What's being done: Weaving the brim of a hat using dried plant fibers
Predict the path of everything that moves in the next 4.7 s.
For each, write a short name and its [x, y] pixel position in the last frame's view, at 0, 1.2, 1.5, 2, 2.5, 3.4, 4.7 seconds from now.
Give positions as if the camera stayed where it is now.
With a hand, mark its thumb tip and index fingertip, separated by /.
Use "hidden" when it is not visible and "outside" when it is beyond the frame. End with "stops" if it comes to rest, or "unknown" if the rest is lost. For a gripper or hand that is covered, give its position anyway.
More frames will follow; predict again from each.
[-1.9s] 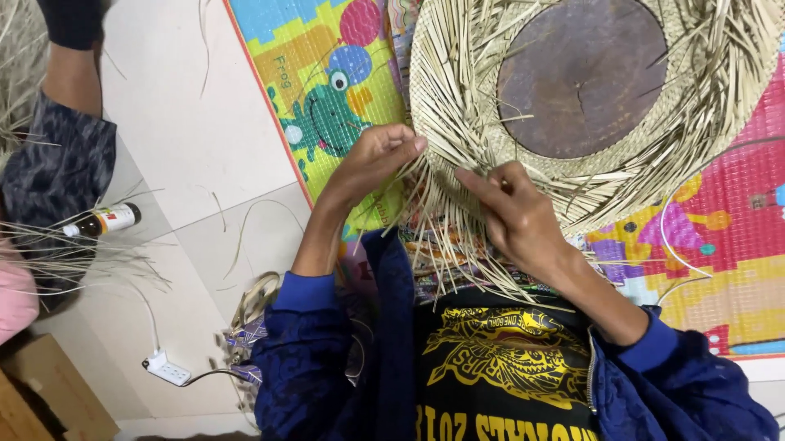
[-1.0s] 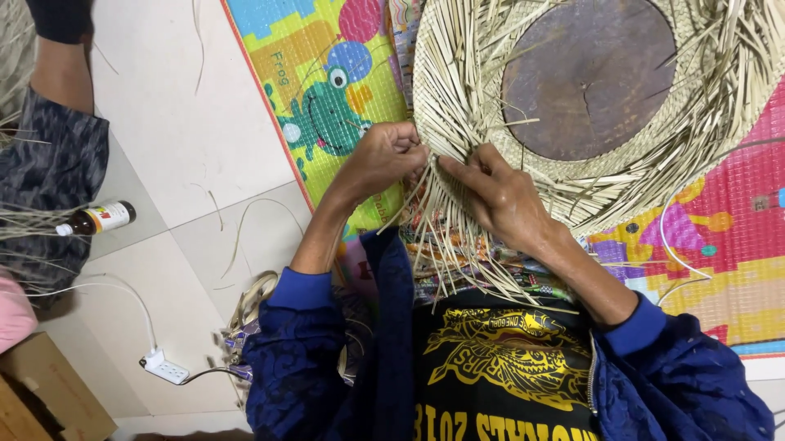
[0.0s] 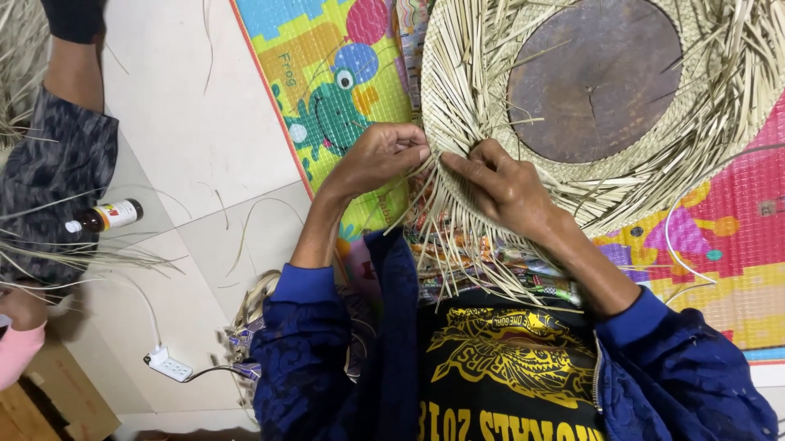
left hand: [427, 153]/[434, 155] [423, 152]/[429, 154] [426, 153]/[432, 155] [428, 155]/[428, 166] [432, 153]/[434, 159] [413, 137]/[414, 119] [416, 156]/[420, 152]

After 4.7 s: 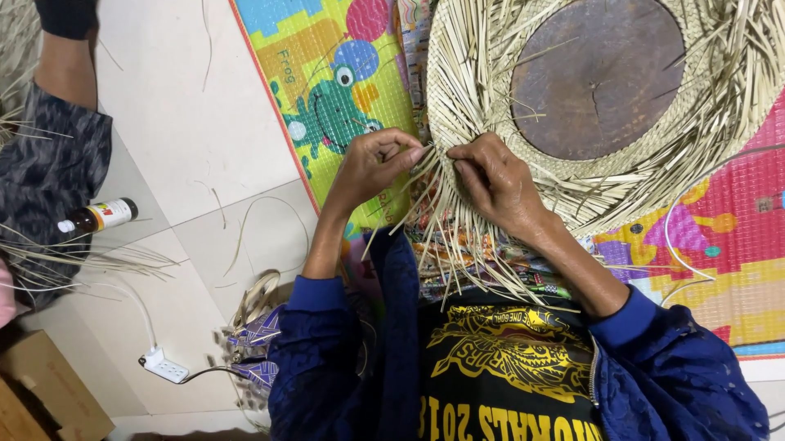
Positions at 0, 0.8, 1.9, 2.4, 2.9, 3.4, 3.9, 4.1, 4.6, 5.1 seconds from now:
left hand: [417, 154]/[421, 151] [423, 148]/[427, 141] [428, 142]/[427, 137] [435, 144]/[432, 148] [441, 143]/[433, 149] [441, 153]/[435, 157] [438, 152]/[433, 156] [439, 155]/[432, 159] stops
right hand: [462, 164]/[457, 156] [462, 165]/[457, 154] [481, 183]/[449, 152] [535, 214]/[499, 183] [634, 231]/[637, 189] [487, 187]/[458, 165] [486, 182]/[455, 163] [480, 178]/[452, 160] [473, 173]/[447, 158] [475, 169]/[444, 158]

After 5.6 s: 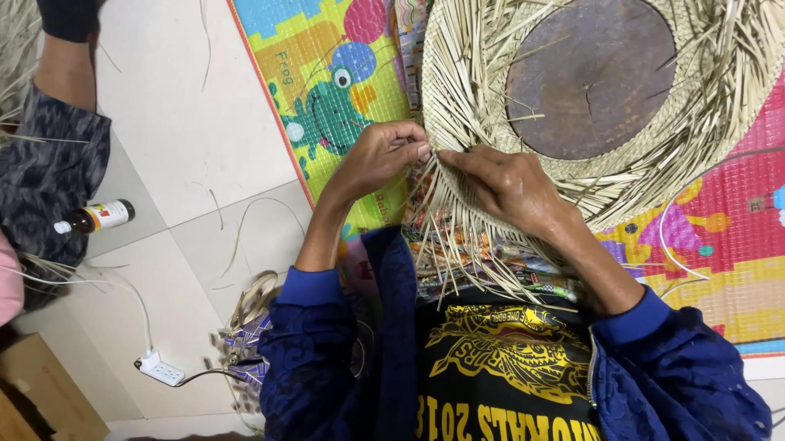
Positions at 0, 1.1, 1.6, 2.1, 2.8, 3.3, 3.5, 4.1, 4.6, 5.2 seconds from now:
left hand: [429, 148]/[434, 149] [428, 149]/[434, 146] [420, 155]/[421, 151] [423, 154]/[425, 148] [427, 150]/[429, 145] [440, 145]/[426, 151] [432, 149]/[429, 150] [438, 139]/[432, 145] stops
right hand: [470, 166]/[448, 157] [460, 160]/[454, 151] [458, 161]/[450, 150] [457, 164]/[451, 153] [458, 163]/[453, 152] [462, 167]/[445, 155] [472, 170]/[449, 149] [490, 183]/[452, 155] [542, 215]/[504, 189] [517, 203]/[499, 187]

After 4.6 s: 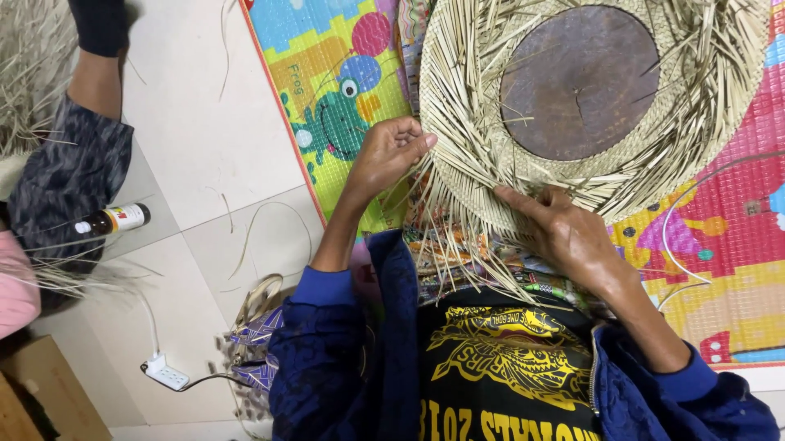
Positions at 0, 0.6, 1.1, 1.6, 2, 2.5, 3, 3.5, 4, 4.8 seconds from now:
left hand: [432, 139]/[425, 147] [428, 140]/[425, 145] [431, 155]/[427, 158] [434, 161]/[423, 167] [429, 161]/[427, 165] [429, 164]/[428, 159] [422, 152]/[425, 164] [430, 163]/[434, 167] [375, 184]/[379, 190] [391, 150]/[393, 147]
right hand: [534, 215]/[497, 190] [510, 203]/[492, 188] [472, 173]/[445, 159] [468, 176]/[441, 164] [468, 172]/[441, 161] [458, 172]/[436, 165] [451, 177]/[433, 166] [457, 169]/[446, 162] stops

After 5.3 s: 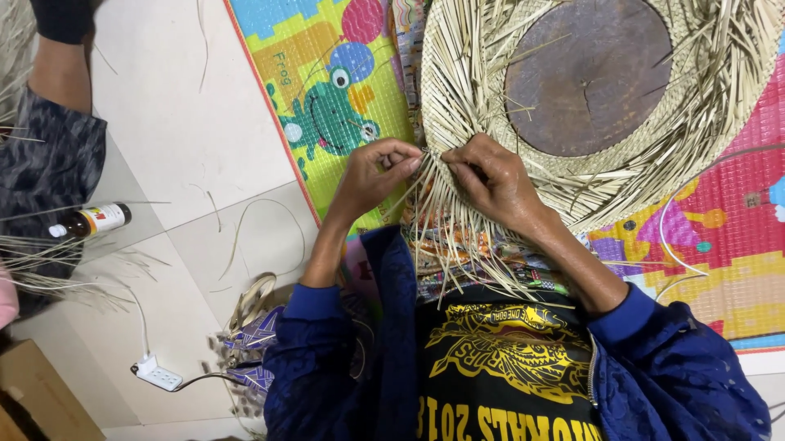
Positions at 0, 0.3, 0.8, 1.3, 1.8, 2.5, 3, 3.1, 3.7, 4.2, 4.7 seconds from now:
woven straw hat: [589, 77] [588, 77] [588, 77] [585, 78] [581, 79] [580, 91] [584, 90] [586, 87] [581, 77] stops
left hand: [416, 163]/[421, 155] [419, 158]/[424, 151] [422, 156]/[426, 150] [425, 158]/[425, 150] [436, 149]/[427, 142] [430, 150]/[425, 156] [430, 148]/[424, 154] [431, 146]/[426, 151] [431, 157]/[430, 157] stops
right hand: [456, 166]/[450, 163] [456, 168]/[450, 163] [455, 169]/[451, 162] [453, 170]/[449, 164] [455, 171]/[444, 160] [491, 195]/[449, 164] [568, 235]/[539, 205] [574, 229]/[549, 201] [473, 183]/[451, 168] [476, 174]/[445, 159] [466, 176]/[445, 164]

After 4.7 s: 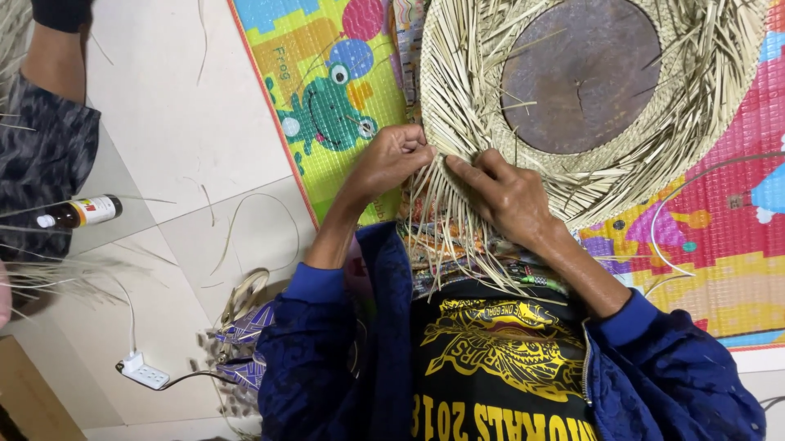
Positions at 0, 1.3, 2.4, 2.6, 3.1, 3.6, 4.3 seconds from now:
left hand: [437, 150]/[430, 160] [433, 153]/[432, 155] [439, 150]/[446, 149] [434, 157]/[441, 155] [435, 164]/[437, 160] [408, 268]/[407, 268] [423, 155]/[431, 156]

